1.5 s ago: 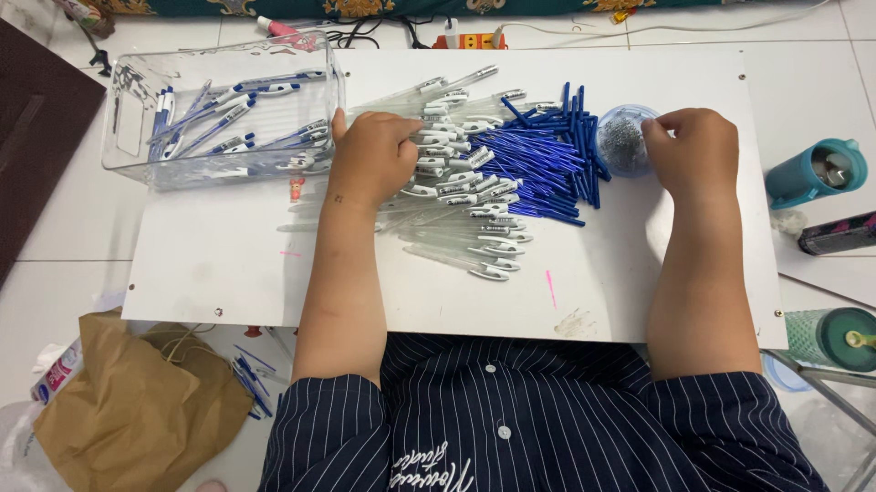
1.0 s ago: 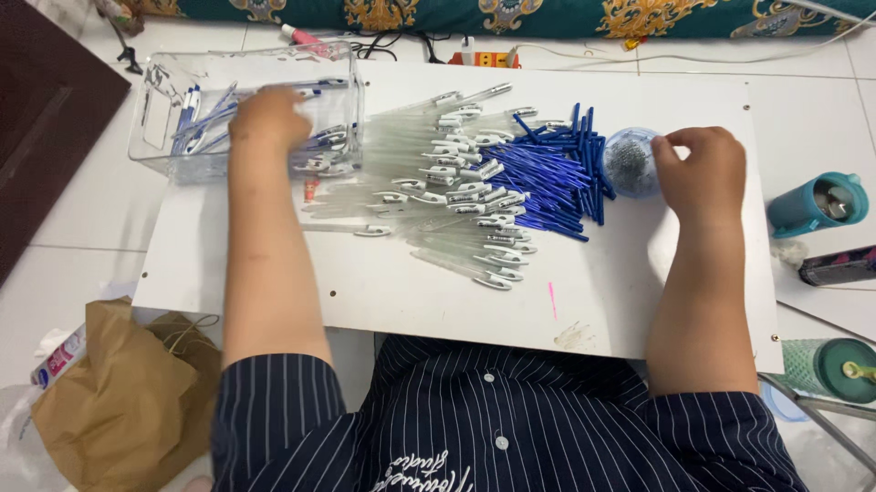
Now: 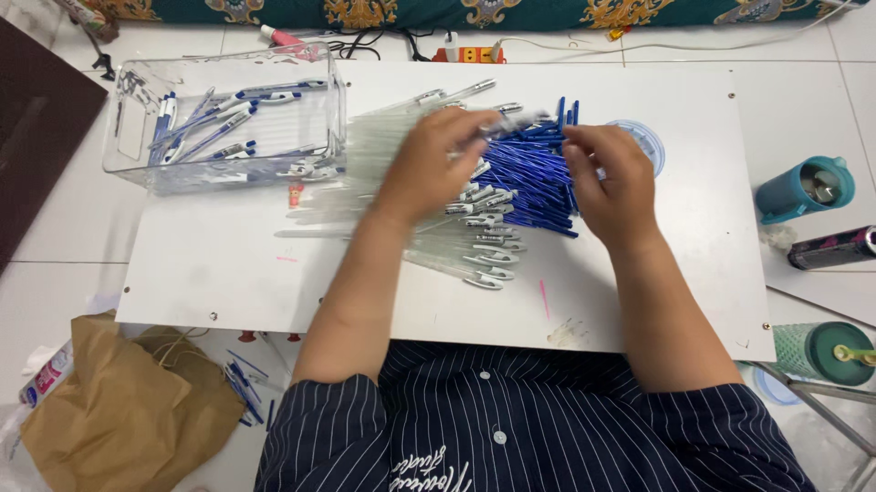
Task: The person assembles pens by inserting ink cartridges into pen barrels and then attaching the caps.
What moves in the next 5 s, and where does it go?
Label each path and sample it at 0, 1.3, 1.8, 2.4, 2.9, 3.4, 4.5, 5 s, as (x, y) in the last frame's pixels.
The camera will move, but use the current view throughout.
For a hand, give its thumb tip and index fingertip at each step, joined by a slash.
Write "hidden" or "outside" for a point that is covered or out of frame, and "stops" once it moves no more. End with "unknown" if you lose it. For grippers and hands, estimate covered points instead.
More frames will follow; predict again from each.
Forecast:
clear pen with white clip: (493, 130) (475, 145) (499, 165) (476, 138) (482, 137) (524, 151) (408, 137) hidden
left hand: (477, 148)/(501, 118) (469, 157)/(478, 144) (481, 163)/(504, 158) (454, 136)/(475, 132) (462, 138)/(482, 133) (491, 145)/(518, 142) (385, 143)/(420, 126) (331, 111)/(300, 140)
right hand: (573, 144)/(565, 130) (628, 126)/(631, 153) (581, 137)/(568, 149) (562, 151)/(562, 154) (545, 141)/(540, 143) (576, 133)/(561, 179) (650, 114)/(638, 141) (633, 117)/(627, 151)

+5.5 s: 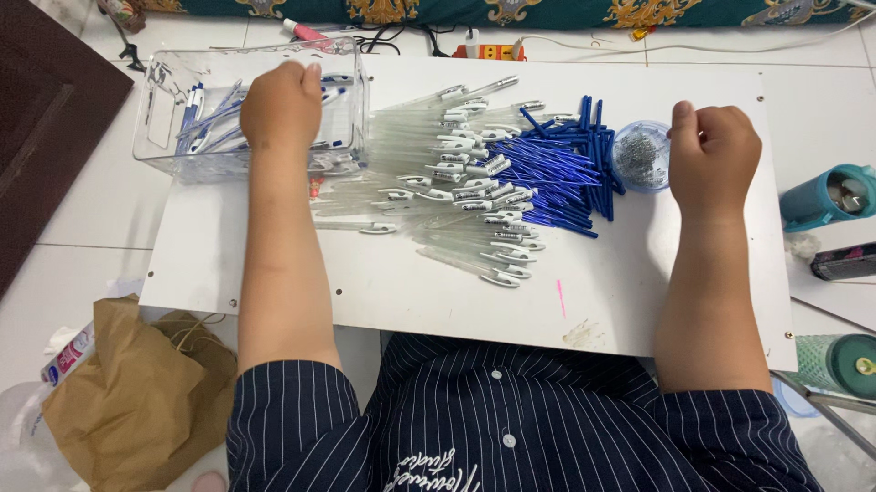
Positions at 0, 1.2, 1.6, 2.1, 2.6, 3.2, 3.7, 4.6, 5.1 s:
clear pen with white clip: (318, 85) (541, 165) (519, 151) (513, 142) (548, 166) (533, 155) (524, 152) (512, 132) (545, 154)
dark blue pen cap tube: hidden hidden (604, 134) (610, 155) hidden hidden hidden hidden hidden
left hand: (310, 64)/(303, 95) (527, 168)/(540, 158) (509, 156)/(523, 144) (503, 148)/(516, 137) (527, 158)/(548, 155) (514, 148)/(538, 150) (507, 144)/(529, 144) (490, 132)/(510, 125) (523, 149)/(550, 146)
right hand: (685, 105)/(671, 136) (589, 147)/(585, 152) (641, 126)/(630, 144) (616, 153)/(617, 146) (578, 144)/(558, 166) (565, 162)/(554, 170) (565, 170)/(558, 162) (597, 143)/(589, 148) (588, 141)/(564, 162)

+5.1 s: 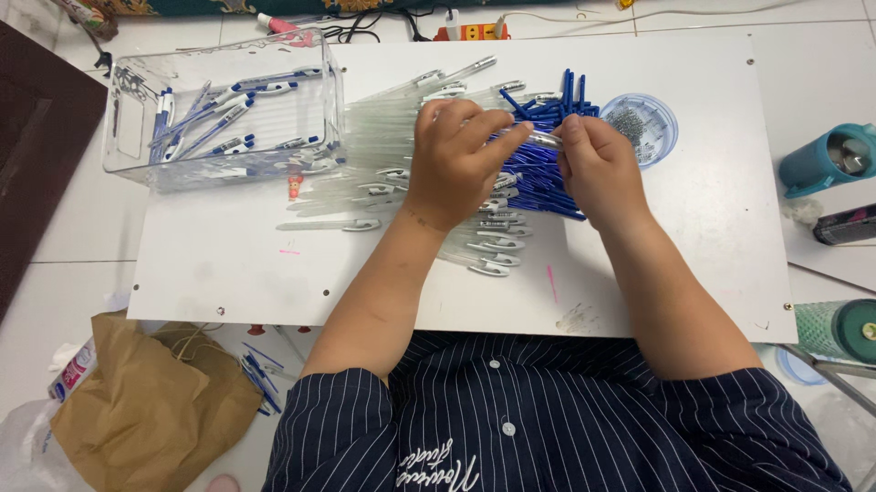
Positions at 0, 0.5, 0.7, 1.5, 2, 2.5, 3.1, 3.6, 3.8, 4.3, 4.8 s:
clear pen with white clip: (527, 135) (424, 128) (429, 130) hidden hidden hidden hidden hidden hidden hidden hidden
clear pen with white clip: hidden hidden hidden hidden (278, 98) (484, 102) (522, 152) (508, 147) (490, 135) stops
dark blue pen cap tube: hidden hidden hidden hidden hidden hidden hidden (604, 120) (619, 100) (658, 88) (593, 154)
left hand: (503, 133)/(530, 127) (393, 147)/(418, 142) (395, 149)/(424, 131) (281, 85)/(289, 63) (282, 106)/(291, 96) (478, 122)/(499, 95) (508, 169)/(531, 151) (497, 158)/(519, 140) (478, 146)/(497, 124) (472, 152)/(492, 136) (470, 151)/(492, 132)
right hand: (572, 119)/(548, 142) (630, 111)/(632, 117) (632, 113)/(634, 120) (651, 102)/(648, 119) (640, 107)/(638, 113) (610, 110)/(599, 105) (566, 131)/(558, 137) (634, 108)/(638, 143) (664, 90)/(645, 122) (702, 72)/(693, 116) (600, 140)/(607, 137)

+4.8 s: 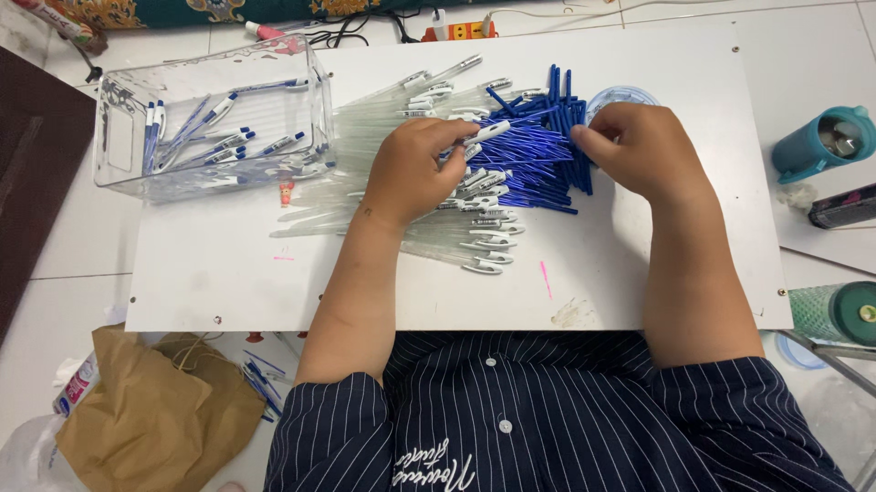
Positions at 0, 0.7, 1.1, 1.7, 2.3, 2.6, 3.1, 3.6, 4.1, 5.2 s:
clear pen with white clip: (474, 137) (460, 128) (482, 135) (525, 160) (412, 123) (419, 136) (419, 136) hidden hidden hidden
clear pen with white clip: (272, 146) (272, 146) (272, 146) (272, 146) (272, 146) (272, 146) (272, 146) (279, 140) (259, 76) (510, 145)
left hand: (457, 150)/(478, 130) (445, 144)/(465, 125) (457, 147)/(484, 133) (503, 154)/(525, 155) (391, 135)/(416, 119) (392, 149)/(421, 139) (384, 149)/(413, 130) (286, 148)/(288, 135) (265, 81)/(257, 74) (501, 154)/(506, 145)
right hand: (586, 133)/(594, 130) (630, 101)/(620, 104) (590, 105)/(582, 126) (542, 124)/(529, 164) (628, 81)/(616, 105) (642, 77)/(622, 108) (649, 71)/(629, 108) (649, 69)/(631, 108) (647, 70)/(636, 92) (568, 115)/(563, 135)

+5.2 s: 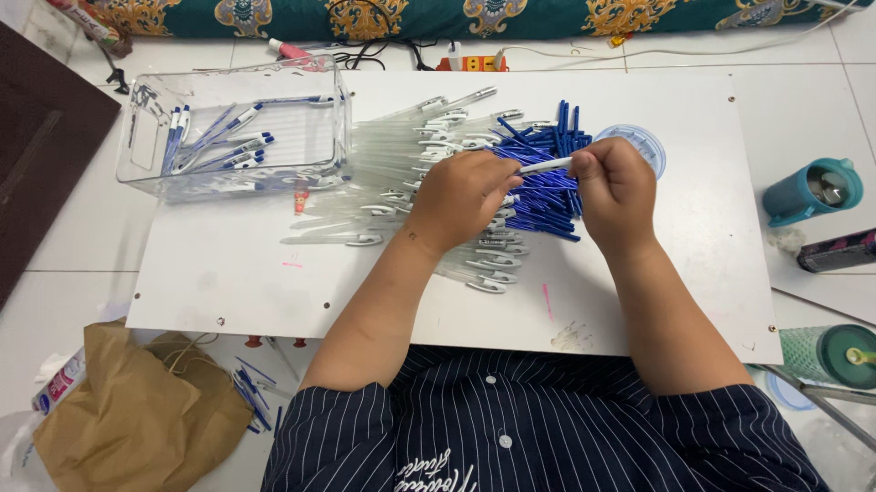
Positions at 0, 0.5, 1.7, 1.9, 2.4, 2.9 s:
clear pen with white clip: (527, 169) (506, 161) (470, 136) (471, 138) (473, 143) (478, 151)
dark blue pen cap tube: hidden (583, 146) (619, 127) (588, 148) (579, 168) hidden
thin blue ink cartridge: hidden hidden (561, 108) (563, 111) (568, 121) (570, 137)
left hand: (516, 178)/(522, 170) (498, 165)/(506, 158) (465, 148)/(465, 144) (465, 147)/(469, 142) (466, 150)/(469, 147) (473, 157)/(478, 153)
right hand: (582, 146)/(576, 165) (631, 119)/(612, 159) (659, 107)/(648, 149) (600, 133)/(597, 151) (587, 161)/(598, 165) (628, 124)/(616, 141)

